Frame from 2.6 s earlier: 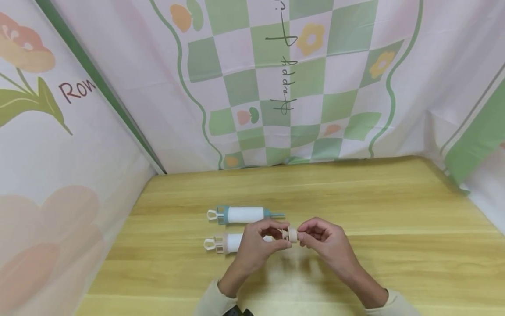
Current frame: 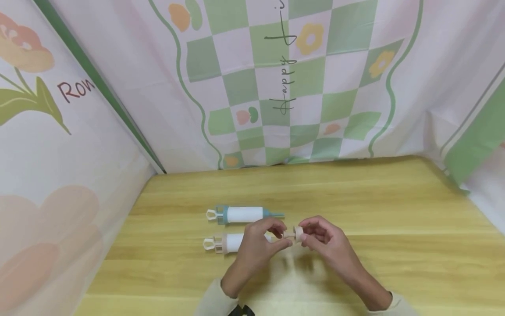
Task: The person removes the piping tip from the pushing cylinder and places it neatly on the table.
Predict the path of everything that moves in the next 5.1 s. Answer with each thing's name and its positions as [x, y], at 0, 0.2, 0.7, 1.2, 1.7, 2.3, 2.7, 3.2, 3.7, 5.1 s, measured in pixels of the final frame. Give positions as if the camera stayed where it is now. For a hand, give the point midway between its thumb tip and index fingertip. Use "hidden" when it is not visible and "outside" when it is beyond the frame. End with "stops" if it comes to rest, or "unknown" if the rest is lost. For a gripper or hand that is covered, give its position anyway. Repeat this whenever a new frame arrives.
beige piping tip: [290, 234] [290, 234] [294, 232] [298, 234] [300, 234] [300, 234] [300, 236] stops
beige screw ring: [298, 233] [300, 232] [310, 227] [321, 226] [327, 226] [324, 230] [322, 233] [323, 235] [323, 236] [325, 239]
right hand: [311, 231] [313, 230] [322, 225] [332, 223] [337, 222] [334, 228] [330, 232] [330, 234] [331, 235] [329, 230]

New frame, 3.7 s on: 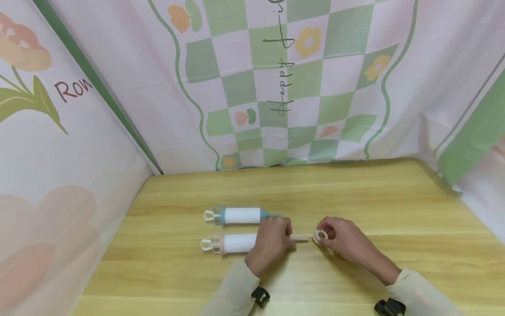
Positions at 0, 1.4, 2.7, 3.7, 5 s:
left hand: [303, 241] [303, 239] [264, 218] [234, 211] [236, 215]
right hand: [328, 235] [326, 230] [301, 212] [293, 209] [284, 211]

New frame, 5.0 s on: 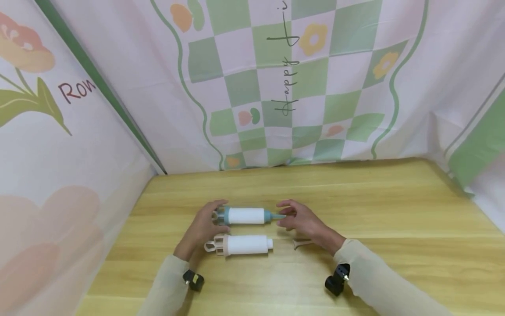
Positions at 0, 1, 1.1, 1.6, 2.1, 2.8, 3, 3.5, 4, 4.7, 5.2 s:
white and blue pushing cylinder: [242, 216] [242, 217] [242, 216] [243, 217] [245, 215] [259, 205] [262, 205] [272, 204] [280, 206] [286, 211] [284, 211]
blue piping tip with screw ring: [270, 216] [269, 217] [269, 216] [270, 218] [271, 215] [287, 203] [292, 204] [303, 203] [312, 205] [318, 209] [316, 209]
left hand: [240, 216] [240, 218] [241, 218] [241, 219] [241, 215] [252, 207] [254, 206] [263, 204] [269, 206] [275, 212] [274, 211]
right hand: [288, 212] [279, 217] [279, 217] [280, 218] [281, 214] [296, 203] [301, 202] [313, 202] [320, 205] [329, 200] [325, 203]

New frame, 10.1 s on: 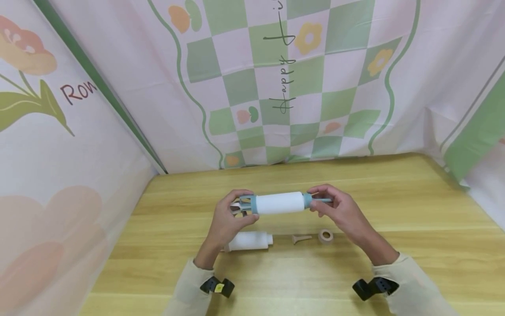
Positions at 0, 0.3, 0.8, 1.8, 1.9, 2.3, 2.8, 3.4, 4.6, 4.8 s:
white and blue pushing cylinder: [275, 204] [276, 204] [275, 204] [274, 206] [274, 206] [274, 206] [272, 204] [271, 203] [251, 197] [246, 197]
left hand: [266, 205] [266, 206] [266, 207] [265, 208] [264, 208] [265, 208] [263, 206] [262, 206] [243, 201] [239, 200]

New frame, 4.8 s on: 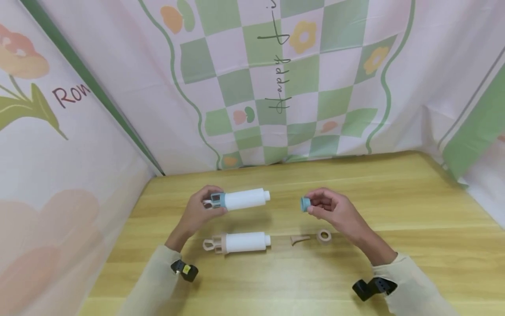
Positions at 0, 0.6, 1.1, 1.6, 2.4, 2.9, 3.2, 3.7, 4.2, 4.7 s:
blue piping tip with screw ring: [305, 204] [307, 205] [308, 206] [307, 207] [305, 209] [302, 209] [301, 209] [299, 209] [294, 211] [292, 211]
left hand: [236, 202] [239, 202] [239, 207] [239, 207] [236, 201] [245, 196] [256, 197] [273, 204] [292, 211] [300, 213]
right hand: [318, 203] [319, 205] [320, 205] [319, 206] [317, 208] [314, 207] [313, 207] [312, 207] [307, 208] [304, 209]

